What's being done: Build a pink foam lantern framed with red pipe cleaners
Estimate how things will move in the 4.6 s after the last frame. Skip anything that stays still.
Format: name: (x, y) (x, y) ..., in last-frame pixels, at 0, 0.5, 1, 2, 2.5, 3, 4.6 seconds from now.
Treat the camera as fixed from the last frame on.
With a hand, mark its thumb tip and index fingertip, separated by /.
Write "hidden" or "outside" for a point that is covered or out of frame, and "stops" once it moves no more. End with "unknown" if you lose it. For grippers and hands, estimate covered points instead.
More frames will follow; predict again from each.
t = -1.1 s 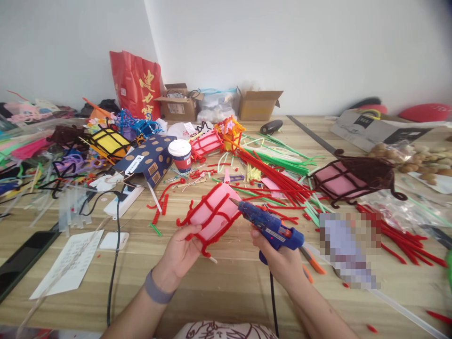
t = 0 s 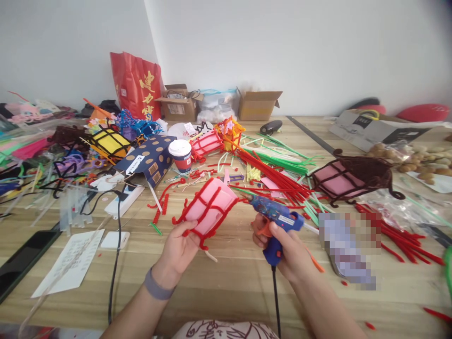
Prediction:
pink foam lantern with red pipe cleaner frame: (210, 208) (181, 194) (198, 199) (204, 205) (207, 206) (208, 207) (209, 209)
blue hot glue gun: (278, 218) (257, 236) (253, 247) stops
left hand: (197, 221)/(196, 203) (174, 210)/(168, 196) (187, 215)/(185, 203) (202, 221)/(193, 204) (202, 223)/(195, 207) (201, 225)/(197, 205) (207, 230)/(198, 228)
right hand: (268, 223)/(257, 222) (248, 247)/(255, 249) (248, 259)/(265, 272) (235, 197)/(236, 201) (232, 202)/(240, 206) (233, 203)/(242, 200) (237, 213)/(241, 215)

